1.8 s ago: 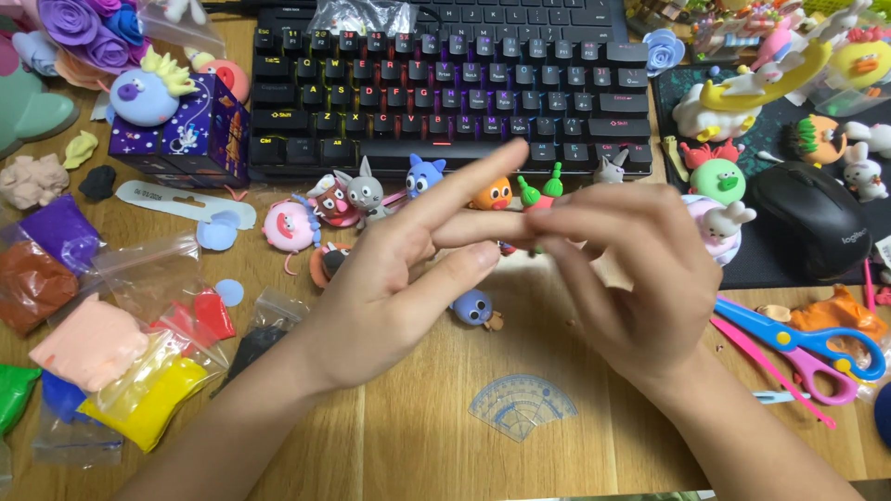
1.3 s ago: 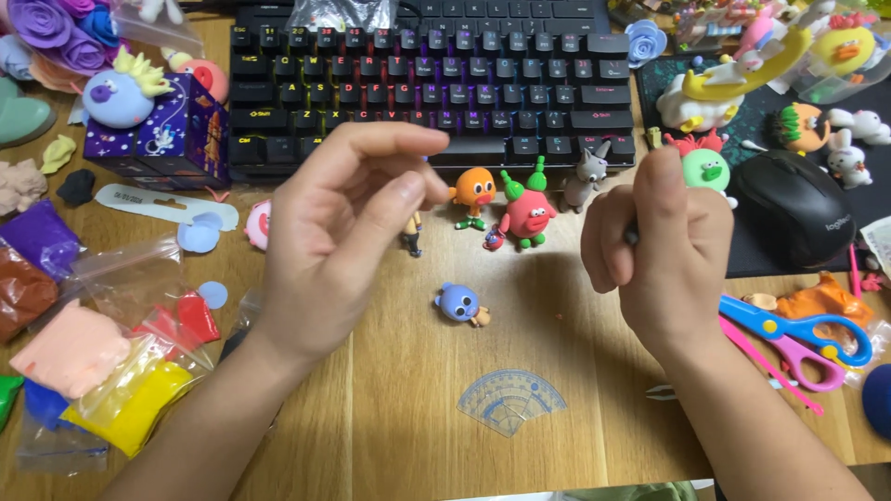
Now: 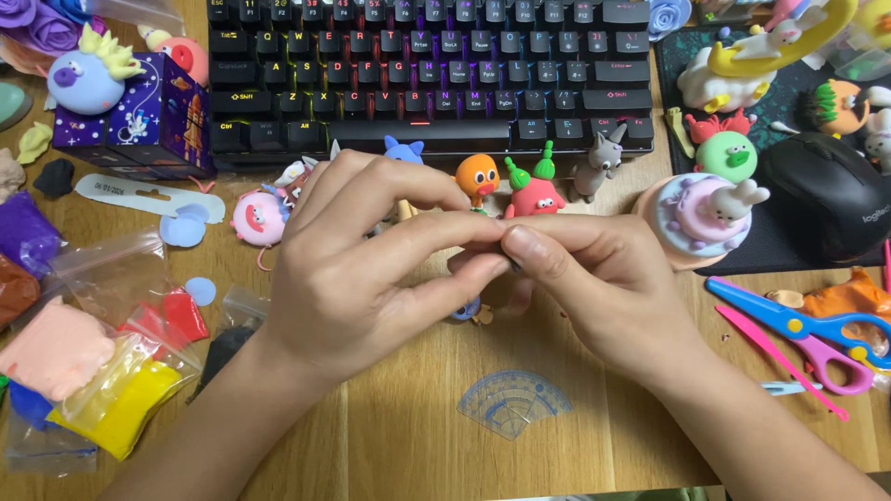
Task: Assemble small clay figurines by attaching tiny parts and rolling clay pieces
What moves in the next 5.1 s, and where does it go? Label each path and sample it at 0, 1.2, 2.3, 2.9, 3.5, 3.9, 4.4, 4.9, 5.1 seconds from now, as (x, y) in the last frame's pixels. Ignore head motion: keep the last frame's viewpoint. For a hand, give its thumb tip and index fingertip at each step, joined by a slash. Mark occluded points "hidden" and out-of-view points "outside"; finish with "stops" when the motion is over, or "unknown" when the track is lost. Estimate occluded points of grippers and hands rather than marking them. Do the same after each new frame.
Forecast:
small black clay piece: (512, 262) (494, 232) (496, 233) (496, 246) (529, 251) (526, 236) (559, 200) (496, 247) (494, 260)
left hand: (505, 242)/(495, 225) (466, 239)/(462, 215) (494, 239)/(480, 163) (472, 234)/(472, 165) (498, 256)/(481, 170) (487, 248)/(467, 167) (487, 241)/(467, 166) (484, 243)/(503, 221) (484, 249)/(475, 245)
right hand: (514, 236)/(491, 283) (548, 223)/(493, 206) (518, 230)/(516, 277) (509, 255)/(525, 247) (547, 246)/(546, 237) (547, 234)/(546, 220) (579, 198)/(560, 180) (526, 233)/(520, 155) (497, 274)/(481, 225)

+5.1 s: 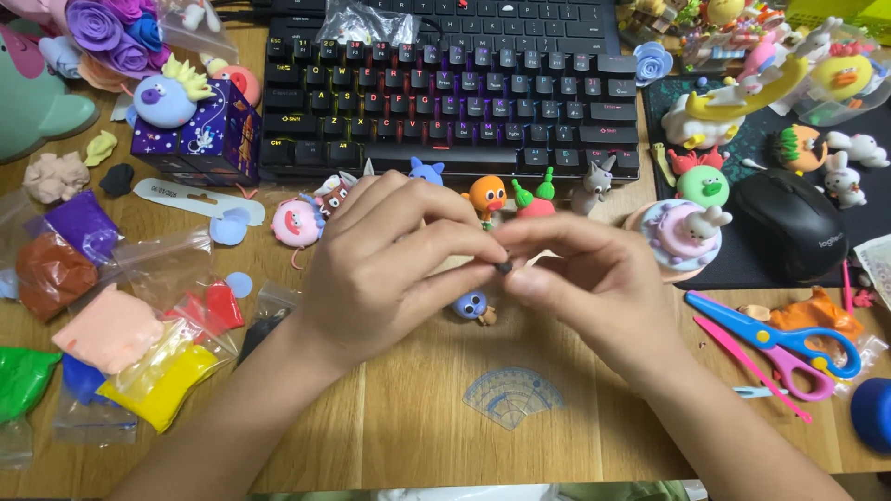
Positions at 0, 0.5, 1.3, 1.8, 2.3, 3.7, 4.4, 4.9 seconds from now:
small black clay piece: (504, 266) (533, 301) (534, 500) (556, 466) (573, 440) stops
clear bag of white clay: (480, 494) (480, 494) (480, 494) (480, 494) (466, 478) outside outside outside
left hand: (499, 253)/(493, 249) (538, 368)/(504, 287) outside outside outside/(452, 485) outside/(425, 499) outside outside
right hand: (507, 276)/(494, 236) (549, 303)/(533, 291) (565, 497)/(533, 454) outside/(572, 472) (611, 479)/(608, 448) outside outside outside

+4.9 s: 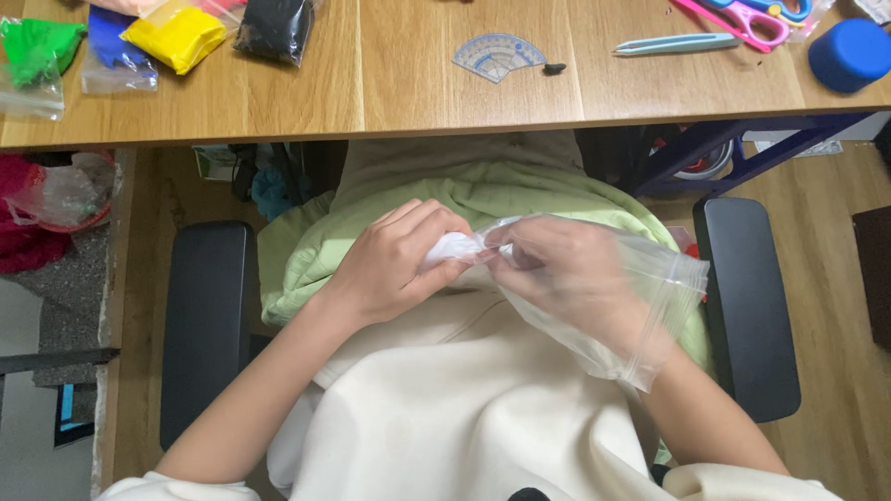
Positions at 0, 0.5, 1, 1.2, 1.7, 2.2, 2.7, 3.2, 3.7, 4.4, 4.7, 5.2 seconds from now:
small black clay piece: (553, 68) (553, 68) (553, 68) (553, 68) (553, 68) (552, 67) (565, 60) (583, 50) (541, 133) (546, 143) (567, 136) (536, 29)
clear bag of white clay: (480, 255) (480, 239) (498, 224) (477, 214) (440, 247) (437, 239) (518, 259) (479, 246) stops
small white clay piece: hidden hidden hidden (616, 272) (574, 56) (550, 60) (551, 77) (551, 97) (552, 121) (545, 152) (572, 134) (546, 20)
left hand: (470, 261)/(466, 237) (471, 250)/(467, 217) (465, 248)/(464, 209) (419, 214)/(420, 188) (406, 265)/(396, 253) (411, 260)/(389, 173) (448, 277)/(466, 281) (446, 254)/(461, 240) (534, 132)/(543, 116) (532, 148)/(548, 142) (544, 159)/(555, 131) (550, 26)/outside
right hand: (486, 258)/(519, 266) (483, 233)/(496, 244) (523, 253)/(533, 239) (608, 287)/(612, 277) (578, 70)/(581, 61) (561, 71)/(568, 66) (644, 22)/(643, 89) (593, 55)/(580, 26) (543, 140)/(540, 136) (535, 156)/(551, 133) (563, 137)/(569, 122) (582, 24)/(529, 42)

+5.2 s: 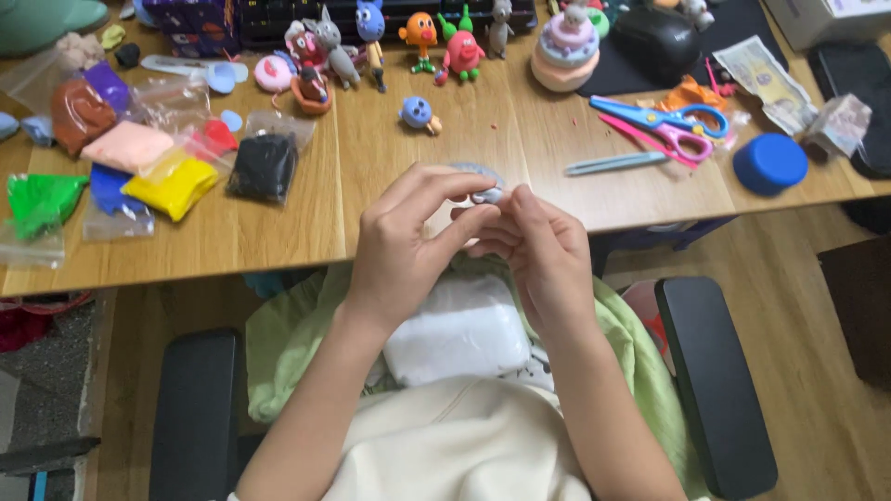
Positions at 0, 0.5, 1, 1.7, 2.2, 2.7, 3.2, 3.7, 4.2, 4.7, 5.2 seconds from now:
small black clay piece: (486, 196) (474, 34) outside outside outside outside outside outside outside outside outside
left hand: (494, 207)/(495, 180) (471, 9)/(481, 27) outside outside outside outside outside outside outside outside (403, 4)/outside
right hand: (523, 191)/(482, 202) (465, 71)/(478, 56) (478, 14)/(480, 7) (481, 25)/(483, 11) outside (453, 13)/outside outside outside/(455, 14) outside outside (442, 2)/outside

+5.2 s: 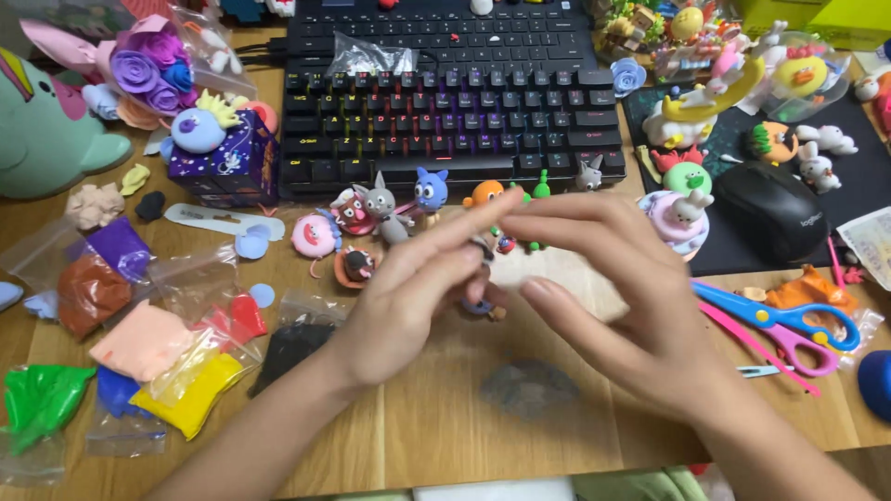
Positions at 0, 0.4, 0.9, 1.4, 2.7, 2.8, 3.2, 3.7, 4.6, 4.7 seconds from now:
small black clay piece: (483, 248) (514, 274) (512, 268) (523, 271) (527, 267) (535, 264) (523, 276) (513, 266) (484, 260) (480, 259)
left hand: (473, 249)/(518, 191) (508, 279)/(493, 180) (518, 287)/(526, 240) (512, 279)/(511, 262) (490, 272)/(519, 291) (504, 293)/(520, 270) (532, 302)/(511, 251) (497, 261)/(513, 243) (491, 256)/(493, 244) (478, 244)/(480, 250)
right hand: (529, 285)/(509, 224) (520, 297)/(504, 257) (535, 264)/(504, 275) (534, 281)/(510, 284) (524, 275)/(525, 256) (534, 263)/(532, 261) (527, 264)/(498, 280) (528, 267)/(494, 296) (538, 274)/(478, 274) (541, 262)/(488, 268)

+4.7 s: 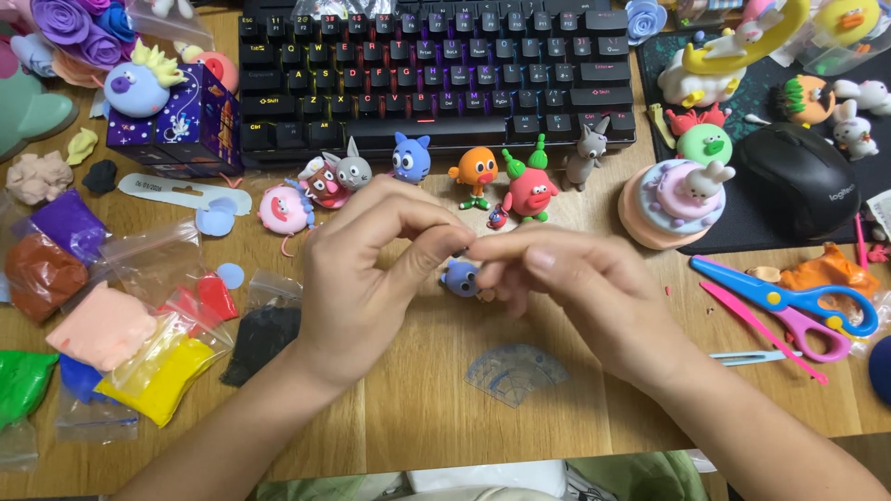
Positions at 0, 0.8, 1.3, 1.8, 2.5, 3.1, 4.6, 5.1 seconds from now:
small black clay piece: (461, 250) (543, 255) (589, 258) (524, 225) (499, 255) (506, 258) (508, 271) hidden
left hand: (457, 235)/(462, 238) (433, 224)/(536, 267) (270, 127)/(357, 150) (353, 172)/(419, 194) (500, 267)/(503, 234) (500, 273)/(499, 237) (492, 265)/(538, 283) (441, 217)/(488, 196)
right hand: (533, 252)/(474, 255) (520, 256)/(514, 231) (618, 175)/(603, 296) (535, 226)/(509, 219) (510, 251)/(481, 196) (512, 257)/(503, 213) (481, 298)/(496, 253) (557, 206)/(531, 192)

